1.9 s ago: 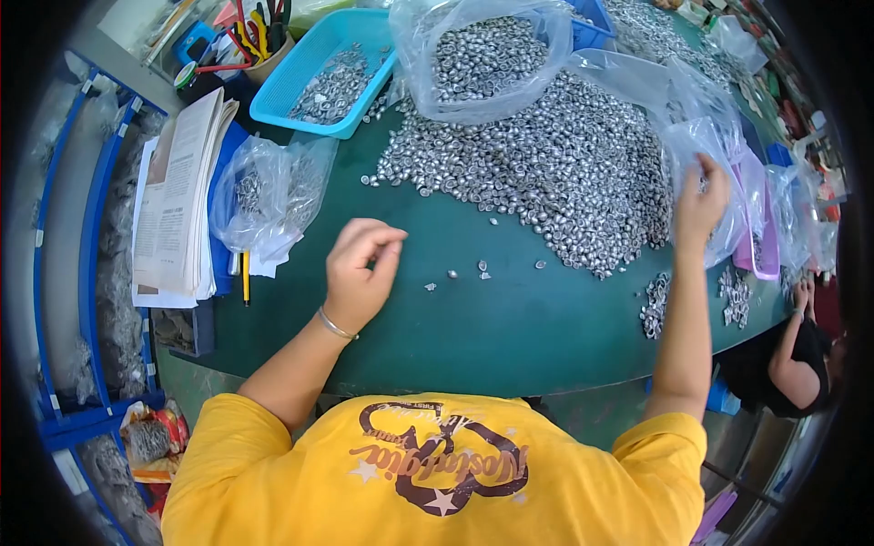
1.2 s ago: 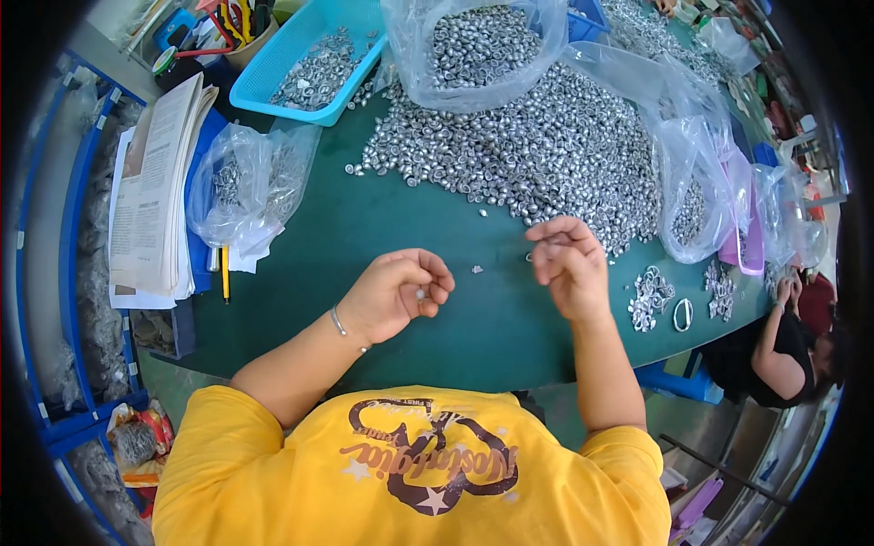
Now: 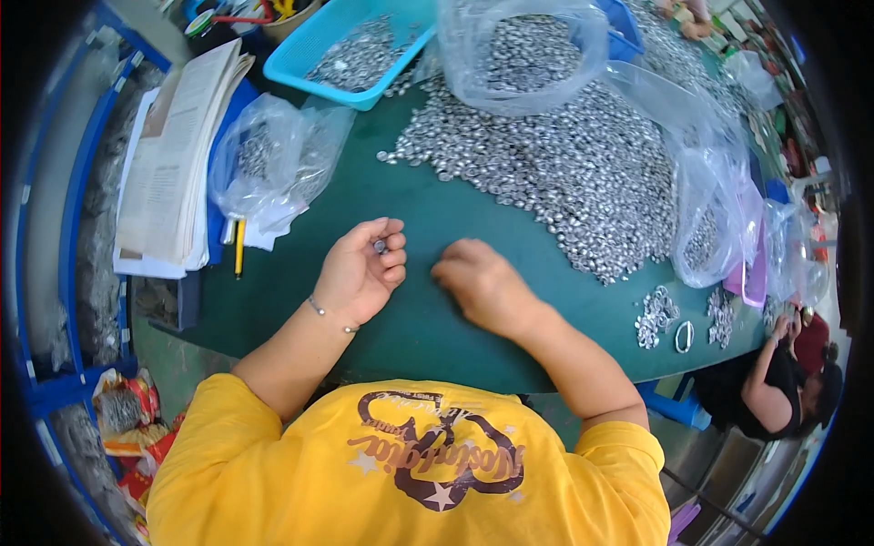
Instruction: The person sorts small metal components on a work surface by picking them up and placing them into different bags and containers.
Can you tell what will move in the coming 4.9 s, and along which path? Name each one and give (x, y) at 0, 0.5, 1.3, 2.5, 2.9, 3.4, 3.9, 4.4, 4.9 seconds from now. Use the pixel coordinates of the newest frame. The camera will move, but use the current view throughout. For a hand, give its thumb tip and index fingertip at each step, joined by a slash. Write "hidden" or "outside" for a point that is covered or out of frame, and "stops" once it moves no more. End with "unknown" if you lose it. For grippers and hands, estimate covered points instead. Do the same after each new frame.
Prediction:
handful of silver metal caps: (380, 246) (391, 252) (356, 259) (402, 269) (368, 277) (378, 281) (388, 285) (391, 278) (393, 271)
small flat metal piece: (580, 287) (637, 299) hidden hidden hidden hidden hidden hidden hidden
batch of silver metal caps: hidden hidden (450, 133) (458, 278) stops
small handful of silver metal caps: hidden hidden hidden hidden hidden hidden (509, 327) (495, 319) (504, 308)
left hand: (382, 220)/(393, 227) (392, 233)/(405, 220) (350, 233)/(362, 227) (363, 230)/(410, 224) (362, 255)/(376, 237) (447, 313)/(449, 304) (416, 291)/(415, 281) (430, 297)/(429, 288) (447, 292)/(449, 282)
right hand: (454, 280)/(446, 277) (644, 304)/(645, 301) (435, 173)/(431, 155) (478, 318)/(492, 261) (519, 304)/(522, 299) (480, 320)/(488, 314) (491, 318)/(486, 313) (471, 317)/(472, 314) (464, 301)/(467, 293)

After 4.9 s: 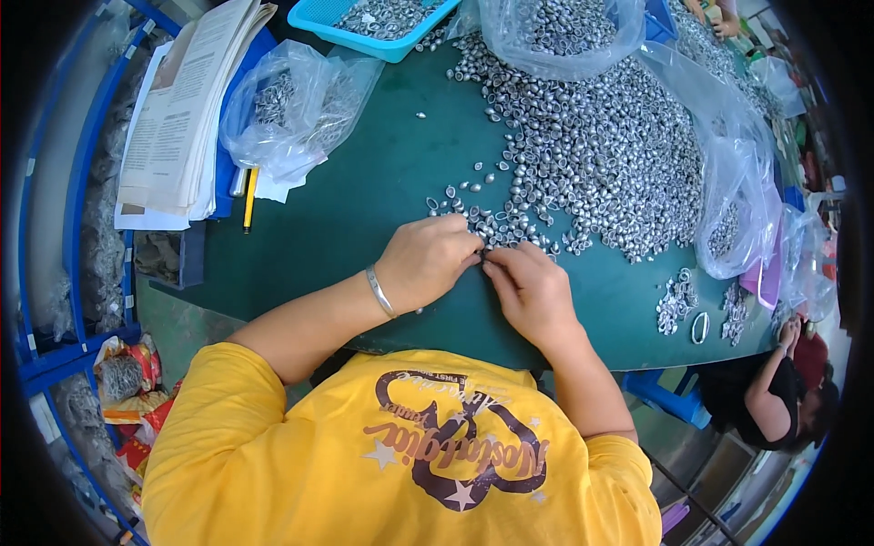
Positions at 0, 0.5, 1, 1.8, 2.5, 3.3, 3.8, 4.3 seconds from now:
small handful of silver metal caps: (533, 277) (544, 266) (554, 254) (547, 234) (541, 218) hidden hidden (561, 198)
left hand: (473, 256)/(476, 246) (447, 223)/(455, 218) (483, 227)/(479, 220) (416, 197)/(416, 199) (480, 222)/(475, 223) (451, 204)/(451, 199) (454, 211)/(459, 201) (432, 169)/(433, 165)
right hand: (492, 267)/(495, 259) (504, 252)/(504, 244) (541, 252)/(539, 239) (500, 220)/(504, 216) (505, 211)/(505, 212) (474, 202)/(472, 193) (521, 181)/(513, 184) (546, 164)/(537, 176)

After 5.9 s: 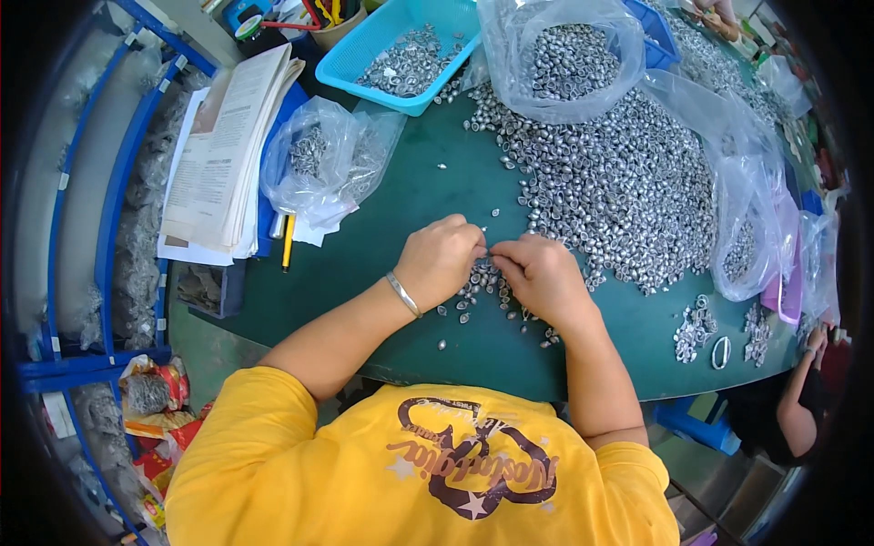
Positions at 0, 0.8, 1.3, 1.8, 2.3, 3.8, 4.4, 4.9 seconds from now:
handful of silver metal caps: hidden (426, 271) (418, 270) (391, 221) hidden hidden (419, 257) hidden
left hand: (479, 249)/(477, 247) (445, 232)/(451, 233) (429, 229)/(439, 226) (433, 218)/(431, 216) (456, 257)/(458, 245) (454, 266)/(456, 254) (452, 273)/(447, 263) (454, 274)/(449, 267)
right hand: (502, 258)/(499, 253) (546, 220)/(539, 216) (550, 223)/(543, 223) (485, 255)/(486, 250) (496, 253)/(496, 246) (561, 228)/(555, 221) (512, 248)/(507, 247) (487, 259)/(488, 256)

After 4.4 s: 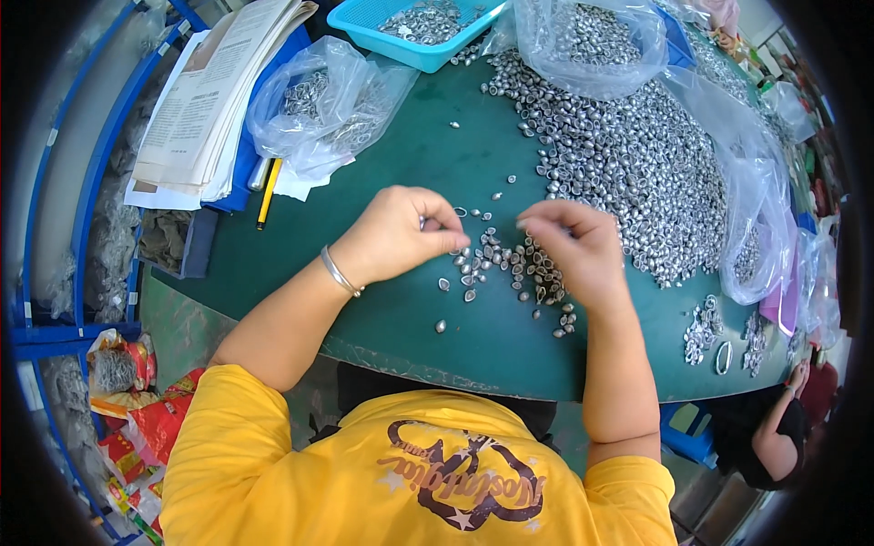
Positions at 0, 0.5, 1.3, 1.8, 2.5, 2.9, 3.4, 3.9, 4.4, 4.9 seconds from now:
handful of silver metal caps: (423, 222) hidden hidden hidden hidden hidden hidden (428, 236) (422, 230) (413, 257)
left hand: (461, 245)/(455, 234) (463, 246)/(458, 238) (476, 261)/(475, 255) (443, 176)/(440, 181) (398, 268)/(396, 242) (390, 252)/(382, 232) (457, 268)/(454, 250) (478, 261)/(477, 244) (464, 254)/(458, 250) (455, 250)/(451, 247)
right hand: (534, 221)/(528, 220) (503, 232)/(503, 229) (504, 249)/(498, 243) (501, 239)/(501, 231) (507, 255)/(507, 263) (521, 256)/(523, 261) (489, 267)/(487, 255) (551, 252)/(537, 240) (496, 289)/(495, 280) (526, 256)/(525, 255)

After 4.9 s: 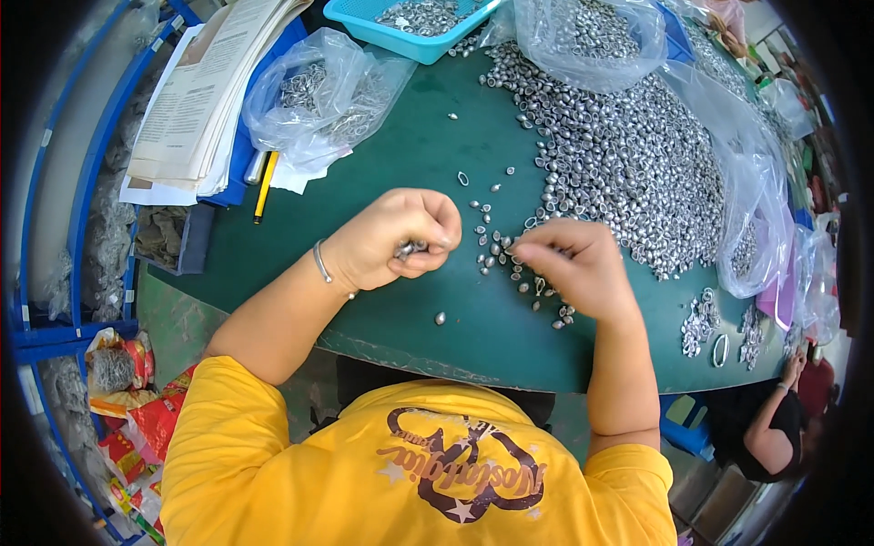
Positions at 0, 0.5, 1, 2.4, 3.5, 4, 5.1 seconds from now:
handful of silver metal caps: (411, 250) (423, 234) (435, 220) hidden (482, 207) (467, 216) hidden
small handful of silver metal caps: (563, 253) hidden hidden hidden (557, 241) (584, 222) (570, 243)
left hand: (453, 242)/(449, 239) (442, 321)/(448, 311) (465, 233)/(474, 228) (508, 238)/(511, 227) (509, 221)/(517, 210) (488, 186)/(499, 193) (522, 225)/(519, 228)
right hand: (524, 248)/(522, 246) (550, 228)/(537, 233) (504, 254)/(504, 246) (550, 240)/(548, 233) (531, 239)/(528, 226) (552, 210)/(548, 206) (538, 243)/(535, 231)

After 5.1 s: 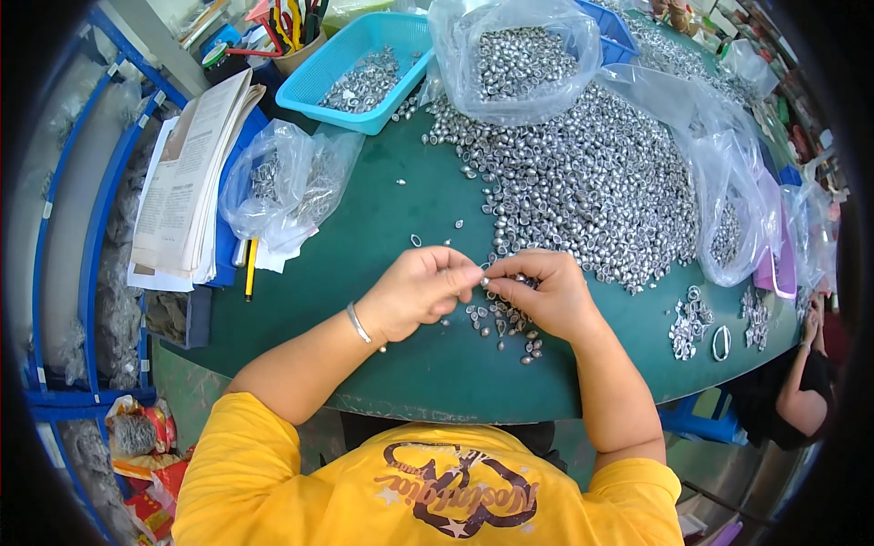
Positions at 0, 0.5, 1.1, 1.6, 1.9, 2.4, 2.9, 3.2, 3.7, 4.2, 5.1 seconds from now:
handful of silver metal caps: hidden (447, 283) (537, 219) (473, 52) hidden hidden hidden hidden hidden hidden hidden
small handful of silver metal caps: (526, 280) (552, 270) hidden hidden hidden hidden hidden hidden hidden hidden hidden
single silver metal cap: hidden hidden hidden hidden hidden hidden hidden (538, 65) (502, 250) (505, 253) (510, 257)
left hand: (474, 273)/(474, 275) (451, 238)/(482, 259) (538, 189)/(554, 193) (462, 29)/(475, 25) (475, 28)/(489, 31) (492, 51)/(491, 53) (505, 69)/(502, 69) (533, 71)/(530, 68) (487, 245)/(493, 241) (492, 249)/(499, 243) (499, 257)/(500, 248)
right hand: (494, 286)/(490, 274) (549, 219)/(530, 241) (571, 286)/(578, 274) (630, 230)/(630, 217) unknown

